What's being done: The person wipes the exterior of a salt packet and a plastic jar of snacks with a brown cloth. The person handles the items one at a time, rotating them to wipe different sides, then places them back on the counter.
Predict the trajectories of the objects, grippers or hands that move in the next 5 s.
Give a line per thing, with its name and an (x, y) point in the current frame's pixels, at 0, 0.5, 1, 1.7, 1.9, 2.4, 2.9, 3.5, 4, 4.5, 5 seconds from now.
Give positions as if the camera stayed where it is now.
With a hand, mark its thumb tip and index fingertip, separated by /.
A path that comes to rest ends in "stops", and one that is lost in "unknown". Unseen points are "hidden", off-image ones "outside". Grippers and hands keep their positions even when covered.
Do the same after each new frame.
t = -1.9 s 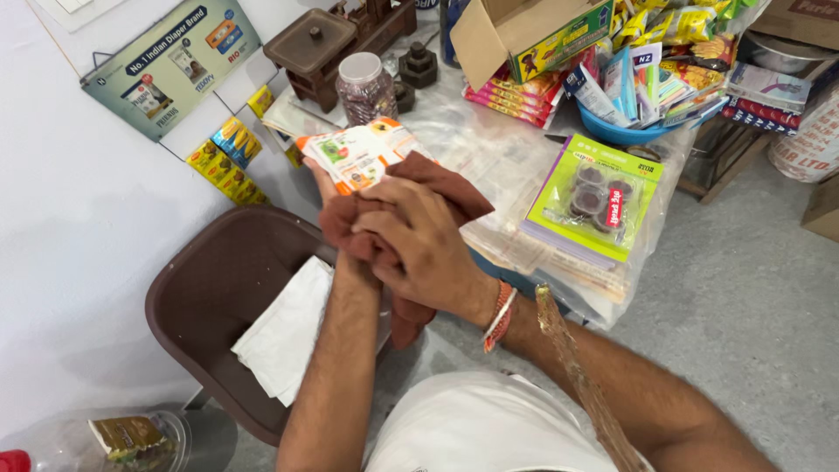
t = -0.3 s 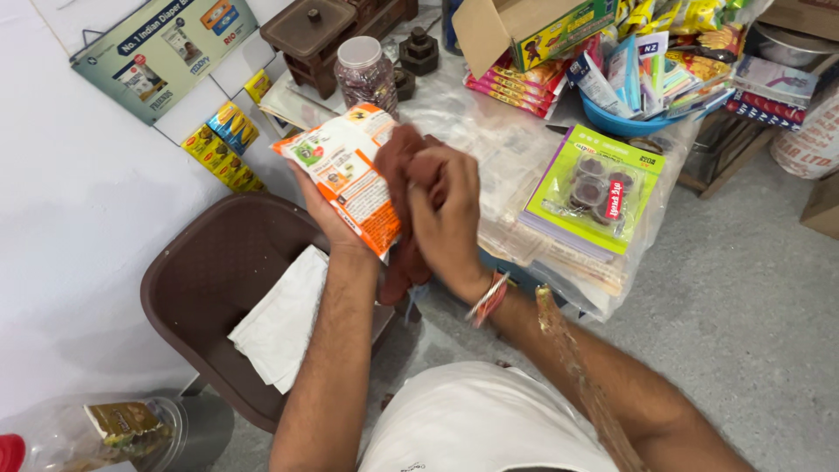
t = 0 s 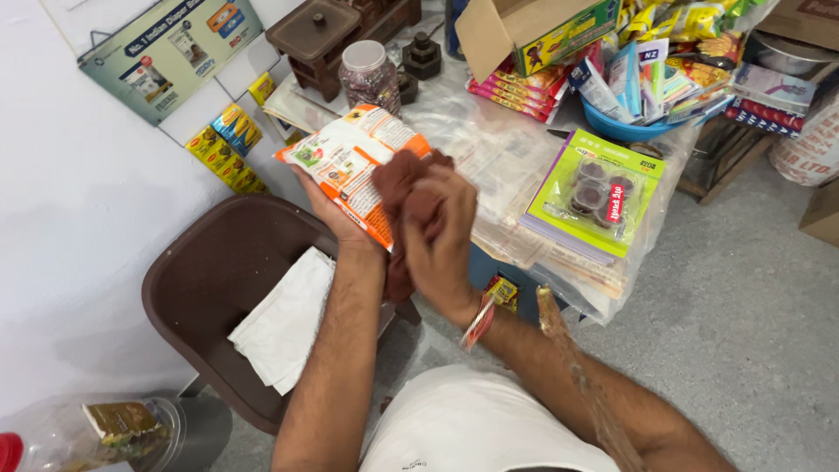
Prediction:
orange and white Tata Salt packet: (361, 170) (409, 162) (456, 184) (445, 202) (450, 244) (450, 224) (410, 187) (393, 154) (380, 155) (397, 173) (422, 168)
brown cloth: (410, 203) (443, 203) (452, 278) (470, 169) (483, 191) (456, 170) (468, 195) (408, 203) (474, 210) (561, 157) (615, 155)
left hand: (293, 166)/(327, 132) (358, 121)/(387, 99) (406, 163)/(436, 163) (423, 186)/(434, 167) (430, 197)/(444, 177) (442, 206)/(443, 181) (378, 175)/(392, 157) (360, 158)/(388, 147) (337, 148)/(359, 130) (351, 162)/(376, 145) (377, 158)/(403, 141)
right hand: (411, 208)/(423, 181) (451, 160)/(431, 146) (493, 156)/(461, 155) (454, 150)/(456, 122) (413, 193)/(408, 167) (442, 142)/(433, 123) (460, 156)/(462, 143) (387, 251)/(377, 230) (489, 201)/(477, 175) (578, 126)/(591, 98) (543, 144)/(577, 115)

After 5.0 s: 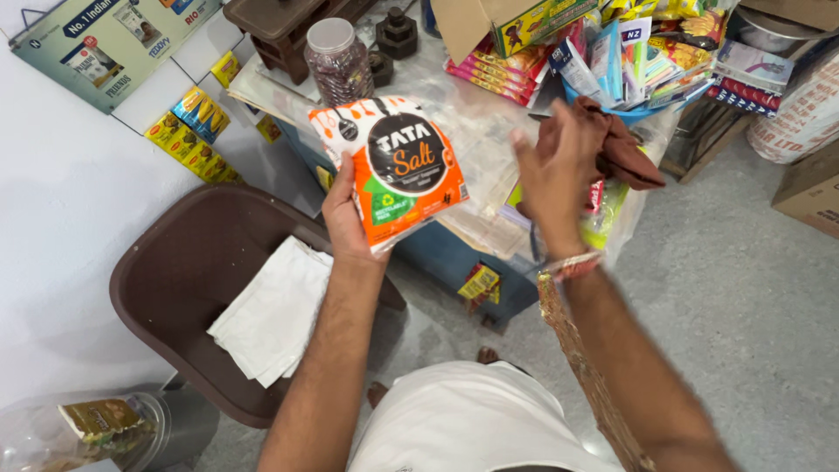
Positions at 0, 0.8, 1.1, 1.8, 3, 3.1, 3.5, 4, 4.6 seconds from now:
orange and white Tata Salt packet: (393, 165) (464, 171) (461, 152) (476, 130) (465, 121) (462, 121) (464, 122) (467, 134) (472, 127)
brown cloth: (596, 147) (582, 162) stops
left hand: (344, 156)/(372, 136) (411, 177)/(422, 174) (425, 151)/(429, 152) (444, 110)/(448, 104) (419, 122)/(426, 117) (420, 121)/(426, 117) (420, 120)/(427, 116) (440, 124)/(437, 125) (442, 114)/(439, 118)
right hand: (522, 138)/(557, 106) (490, 160)/(497, 144) (487, 141)/(496, 131) (512, 139)/(527, 120) (434, 137)/(449, 112) (447, 130)/(469, 108) (437, 132)/(460, 103) (500, 152)/(512, 158) (511, 138)/(519, 143)

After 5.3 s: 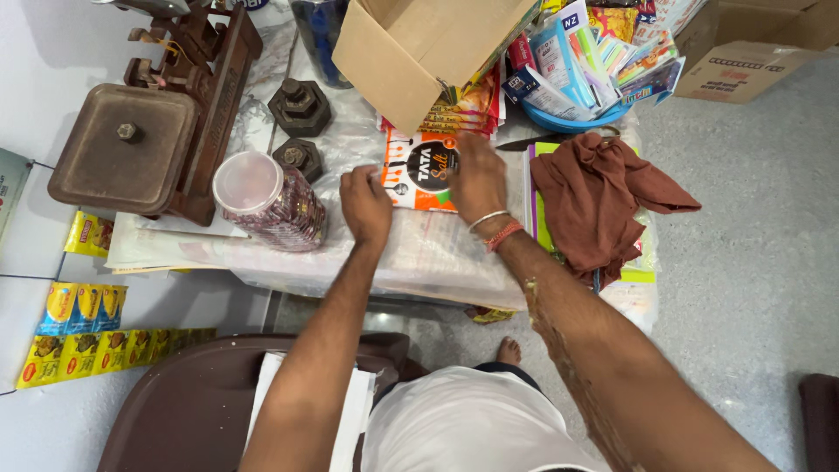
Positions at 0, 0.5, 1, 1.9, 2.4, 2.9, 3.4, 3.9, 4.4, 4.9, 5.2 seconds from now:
orange and white Tata Salt packet: (426, 170) (427, 164) (424, 173) (438, 171) (492, 168) stops
brown cloth: (598, 201) (598, 201) (598, 201) (598, 201) (566, 199) (555, 192) (450, 191) (443, 241) (453, 242) (489, 288) (511, 303)
open cardboard box with green and yellow sides: (430, 46) (430, 46) (430, 46) (430, 46) (430, 46) (430, 46) (430, 46) outside (413, 20) (375, 143) (393, 190)
left hand: (374, 180)/(372, 169) (372, 185)/(373, 181) (386, 188)/(376, 181) (457, 217)/(437, 167) (532, 201)/(497, 166) (572, 203)/(538, 152) (420, 176)/(431, 167) (407, 198)/(414, 194) (423, 189)/(416, 182) (475, 233)/(471, 224) (483, 292)/(449, 249)
right hand: (452, 175)/(462, 139) (388, 192)/(406, 142) (412, 205)/(434, 142) (507, 187)/(536, 129) (600, 142)/(595, 124) (578, 164)/(573, 137) (488, 107)/(488, 49) (478, 40)/(483, 15) (513, 55)/(508, 35) (479, 179)/(470, 156) (488, 241)/(486, 207)

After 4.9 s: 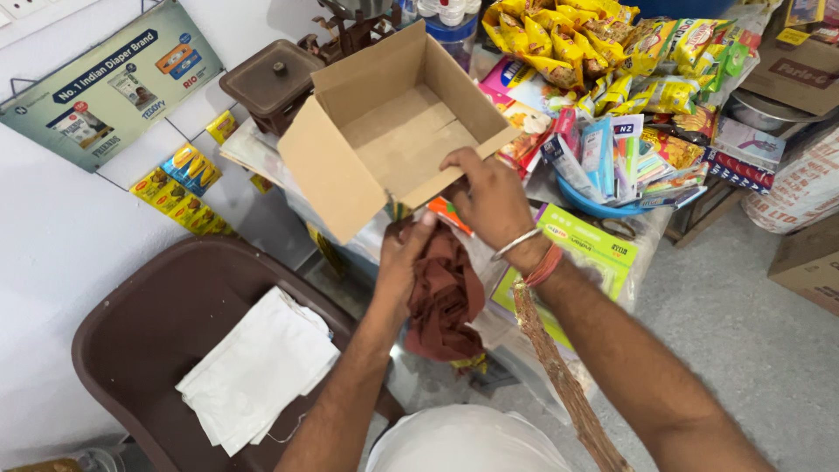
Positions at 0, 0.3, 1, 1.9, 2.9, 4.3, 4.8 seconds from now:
brown cloth: (443, 295) (448, 307) (389, 338) (335, 462) outside outside outside
open cardboard box with green and yellow sides: (397, 131) (390, 160) (309, 213) (234, 349) (272, 284) stops
left hand: (428, 215)/(439, 220) (403, 240)/(410, 223) (316, 294)/(323, 267) (251, 435)/(269, 439) outside outside outside
right hand: (454, 187)/(449, 164) (435, 226)/(440, 197) (365, 279)/(357, 248) (264, 376)/(270, 365) outside outside outside

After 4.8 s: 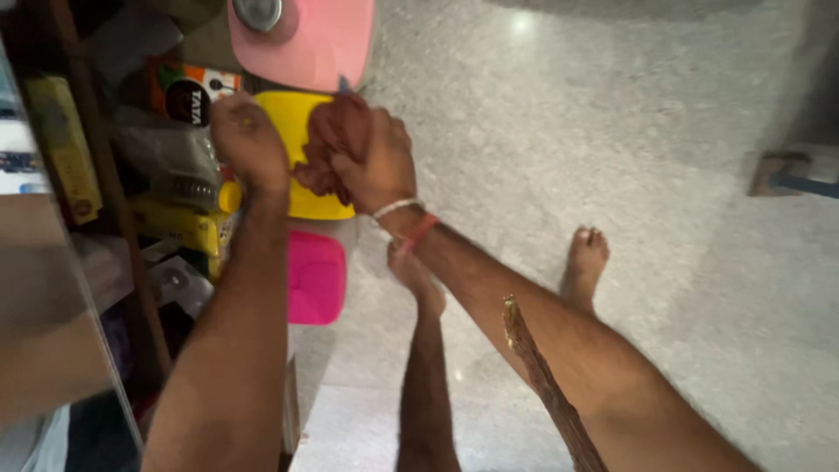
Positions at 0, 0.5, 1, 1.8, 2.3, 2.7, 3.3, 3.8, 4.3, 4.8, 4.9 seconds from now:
brown cloth: (337, 147) (347, 123) (338, 120) (331, 120) (323, 118) (442, 193) outside outside hidden hidden hidden
orange and white Tata Salt packet: (194, 96) (196, 77) (209, 99) (202, 109) (202, 97) (244, 142) (715, 195) outside hidden hidden hidden
left hand: (246, 107)/(246, 99) (261, 90)/(255, 61) (270, 98)/(264, 91) (254, 105)/(249, 99) (199, 116)/(176, 113) (218, 167)/(205, 155) outside unknown
right hand: (339, 155)/(362, 111) (343, 146)/(358, 92) (333, 145)/(348, 96) (330, 148)/(339, 94) (323, 138)/(330, 90) (446, 186)/(447, 156) outside outside unknown

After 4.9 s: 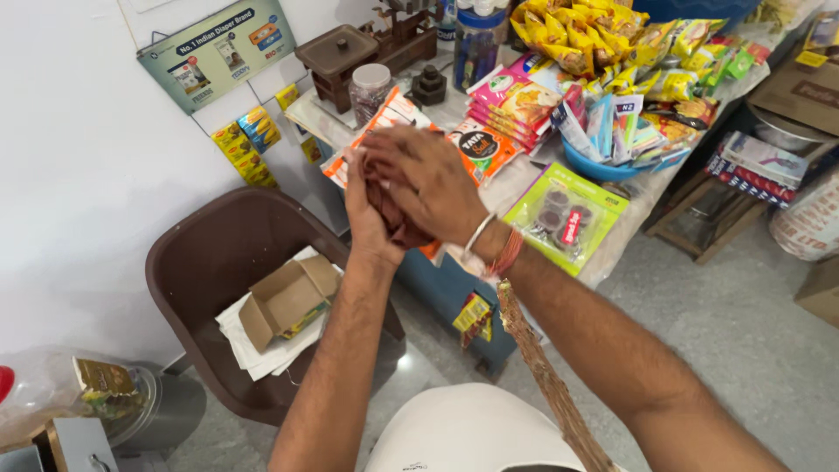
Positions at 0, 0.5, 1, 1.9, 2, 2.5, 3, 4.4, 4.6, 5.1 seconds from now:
brown cloth: (393, 197) (406, 148) (418, 122) (387, 156) (383, 169) (466, 162) (471, 149) (440, 164) (419, 128) (465, 200)
orange and white Tata Salt packet: (391, 147) (400, 138) (424, 200) (429, 237) (430, 241) (426, 199) (411, 188) (385, 185) (401, 209) (394, 195)
left hand: (351, 155)/(391, 142) (392, 167)/(394, 148) (425, 191)/(414, 158) (413, 172)/(418, 160) (409, 175)/(414, 158) (418, 195)/(405, 163) (401, 201)/(399, 162) (371, 195)/(364, 167) (386, 209)/(379, 181) (380, 204)/(378, 181)
right hand: (387, 185)/(374, 144) (396, 156)/(410, 116) (398, 124)/(417, 94) (376, 175)/(384, 142) (373, 189)/(373, 153) (464, 144)/(483, 127) (469, 112)/(466, 115) (426, 156)/(441, 141) (410, 134)/(429, 106) (451, 179)/(450, 175)

